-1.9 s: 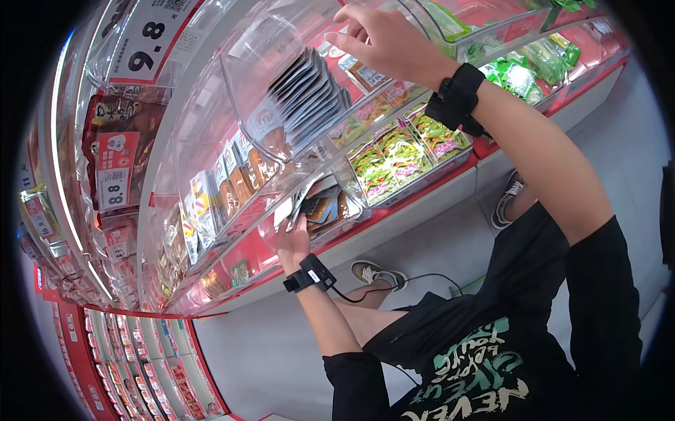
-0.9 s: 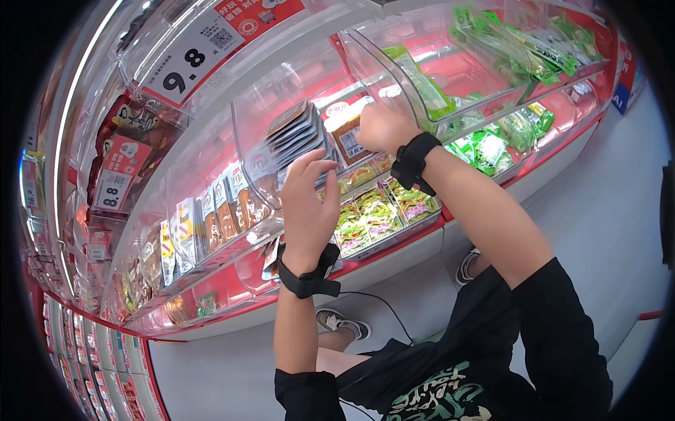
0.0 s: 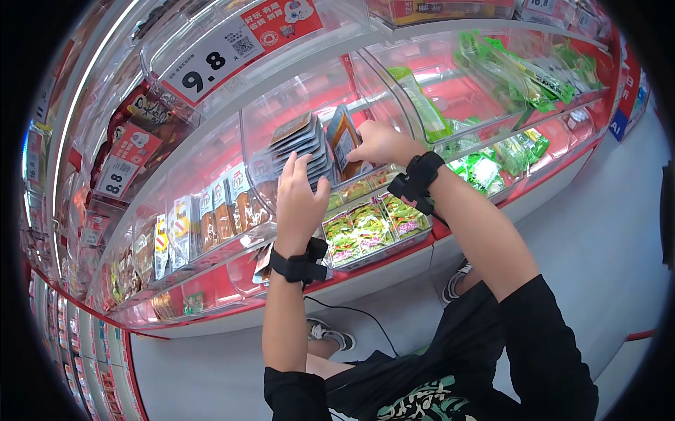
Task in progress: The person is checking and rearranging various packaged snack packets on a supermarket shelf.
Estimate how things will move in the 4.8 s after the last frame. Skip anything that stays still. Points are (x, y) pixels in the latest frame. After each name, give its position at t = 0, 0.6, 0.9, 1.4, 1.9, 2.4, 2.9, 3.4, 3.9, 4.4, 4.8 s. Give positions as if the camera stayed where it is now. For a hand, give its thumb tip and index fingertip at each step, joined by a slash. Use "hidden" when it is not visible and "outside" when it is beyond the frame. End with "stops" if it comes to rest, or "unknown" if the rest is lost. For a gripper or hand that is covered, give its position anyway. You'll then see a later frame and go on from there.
small stack of white and orange snack packets: (345, 142) (330, 106) (319, 119) (284, 284) (282, 290) (273, 259) (279, 256) (295, 255) stops
left hand: (320, 177)/(308, 156) (358, 162)/(329, 120) (316, 157)/(304, 130) (257, 294)/(256, 279) (247, 297)/(258, 289) (262, 275)/(263, 262) (269, 279)/(262, 263) (270, 275)/(263, 259) (288, 254)/(290, 241) (329, 181)/(334, 152) (341, 187)/(339, 170)
right hand: (348, 157)/(362, 154) (353, 118)/(351, 117) (349, 107)/(341, 122) (356, 156)/(367, 149) (353, 152)/(365, 131) (358, 152)/(370, 143) (357, 144)/(366, 129) (352, 156)/(354, 150) (352, 147)/(348, 138) (352, 145)/(351, 137) (352, 144)/(354, 141)

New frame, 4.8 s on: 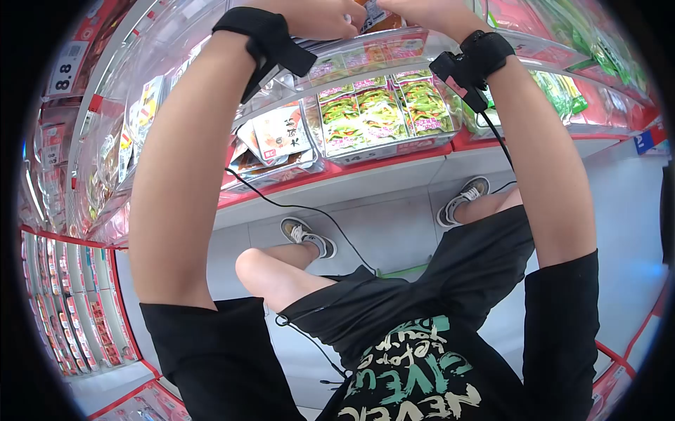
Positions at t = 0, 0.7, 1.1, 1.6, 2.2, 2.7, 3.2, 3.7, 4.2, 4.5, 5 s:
thick stack of silver snack packets: (308, 12) (307, 6) (306, 4) (289, 5) outside (296, 1) outside outside (180, 2) (153, 122) (234, 185)
orange snack packet with label: (378, 15) (375, 15) (367, 5) (364, 1) (366, 3) (371, 4) hidden hidden hidden hidden outside
left hand: (359, 47)/(358, 32) (350, 15)/(347, 4) outside (323, 4)/outside outside (326, 6)/(317, 7) (272, 20)/(276, 9) outside (214, 56)/(177, 26) (216, 184)/(161, 161) (248, 226)/(228, 213)
right hand: outside/(385, 1) (398, 4)/(391, 6) outside outside outside outside outside outside outside outside outside

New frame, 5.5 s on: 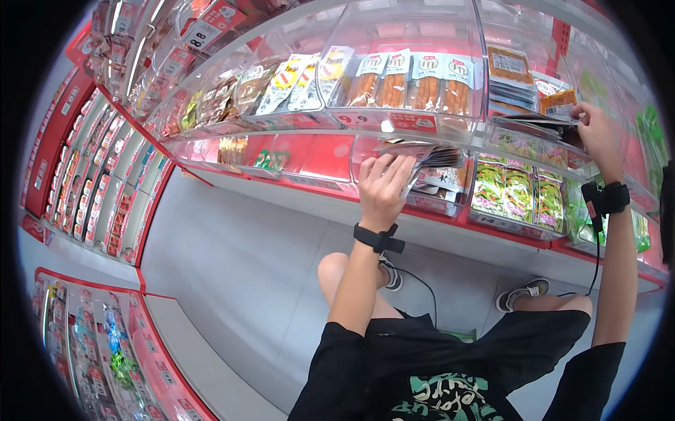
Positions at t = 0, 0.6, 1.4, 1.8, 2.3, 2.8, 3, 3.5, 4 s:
few silver snack packets: (536, 123) (536, 123) (551, 124) (549, 120) (559, 114) (554, 68) (582, 86) (571, 99) (582, 94)
orange snack packet with label: (559, 105) (560, 104) (565, 100) (574, 93) (585, 91) (584, 104) (570, 119) (580, 122) hidden
left hand: (401, 176)/(410, 155) (431, 180)/(442, 150) (562, 119)/(566, 88) (544, 142)/(538, 114) (546, 119)/(540, 106) (538, 76)/(529, 58) (575, 103)/(566, 86) (567, 131)/(558, 115) (563, 114)/(562, 92)
right hand: (583, 125)/(577, 114) (584, 126)/(577, 114) (565, 126)/(562, 119) (570, 120)/(570, 114) (590, 110)/(589, 95) (595, 111)/(595, 94) (585, 108)/(582, 91) (590, 112)/(586, 84) (596, 111)/(611, 80)

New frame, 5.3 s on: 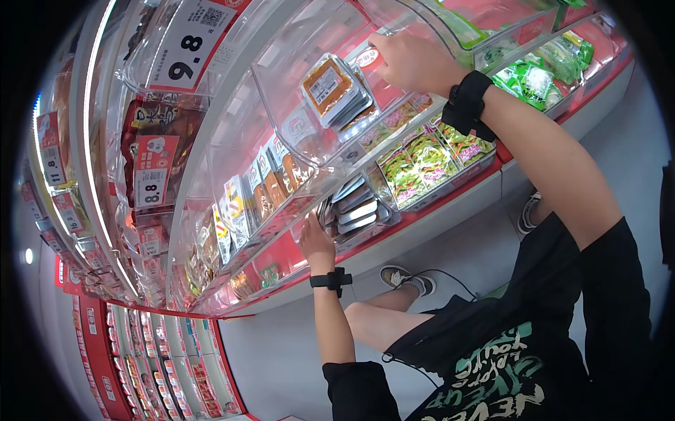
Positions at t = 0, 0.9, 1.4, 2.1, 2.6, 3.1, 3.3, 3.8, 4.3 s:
stack of spicy slice packets: (335, 92) (335, 92) (335, 92) (331, 89) (323, 88) (342, 53) (371, 79) (411, 204) (353, 173)
clear plastic bin: (343, 89) (343, 89) (350, 75) (334, 77) (330, 90) (343, 83) (340, 93) (315, 91) (315, 91)
left hand: (326, 229)/(314, 213) (353, 104)/(351, 100) (366, 115)/(358, 121) (361, 112)/(354, 121) (340, 111)/(343, 119) (312, 119)/(321, 130) (312, 162)/(324, 156) (376, 252)/(398, 190) (379, 202)/(362, 176)
right hand: (386, 61)/(383, 50) (396, 77)/(401, 75) (376, 91)/(381, 75) (328, 66)/(349, 56) (316, 93)/(326, 91) (332, 35)/(334, 45) (372, 82)/(364, 73) (431, 210)/(407, 229) (385, 197)/(362, 134)

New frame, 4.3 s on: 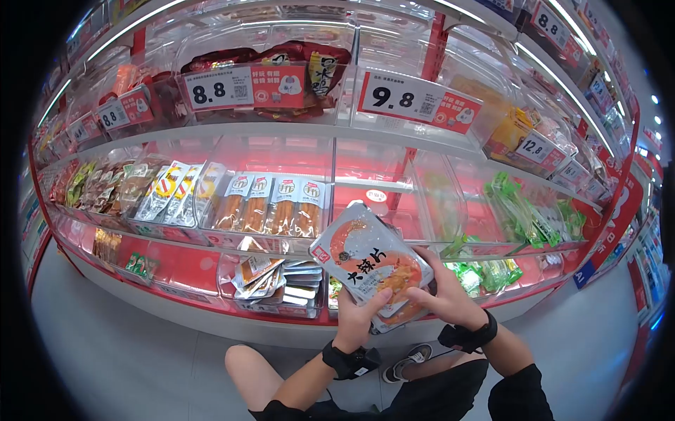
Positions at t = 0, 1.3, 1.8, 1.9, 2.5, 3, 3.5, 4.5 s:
stack of spicy slice packets: (371, 263) (428, 253) (371, 253) (349, 256) (269, 260) (279, 265) (281, 267) (269, 266)
single spicy slice packet: hidden (442, 233) (391, 226) (368, 227) (410, 197) (361, 217) stops
left hand: (388, 292)/(377, 268) (425, 270)/(407, 243) (365, 266)/(348, 241) (341, 264)/(325, 244) (243, 268)/(235, 258) (262, 267)/(251, 256) (263, 271)/(253, 257) (238, 277)/(233, 257)
right hand: (408, 289)/(411, 247) (465, 272)/(466, 255) (420, 245)/(411, 238) (397, 245)/(389, 241) (430, 204)/(428, 197) (371, 234)/(376, 225) (373, 234)/(378, 231) (382, 205)/(382, 191)

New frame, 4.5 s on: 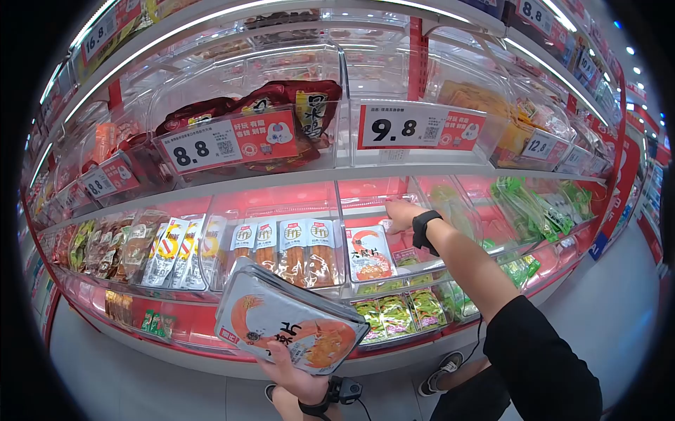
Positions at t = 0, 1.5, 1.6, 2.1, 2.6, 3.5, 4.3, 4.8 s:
stack of spicy slice packets: (291, 321) (329, 322) (330, 323) (321, 325) (319, 341) (324, 335) (349, 325) (359, 330)
clear plastic bin: (388, 232) (404, 239) (404, 239) (400, 238) (415, 266) (405, 254) (393, 230) (393, 230)
left hand: (265, 346)/(253, 321) (311, 339)/(283, 320) (312, 342)/(284, 322) (295, 343)/(283, 321) (294, 345)/(285, 322) (300, 344)/(294, 319) (340, 333)/(328, 313) (332, 332)/(335, 313)
right hand: (392, 231)/(390, 215) (468, 260)/(464, 255) (467, 264)/(462, 260) (459, 271)/(454, 262) (457, 258)/(453, 247) (457, 267)/(449, 242) (391, 338)/(387, 299) (396, 336)/(396, 309)

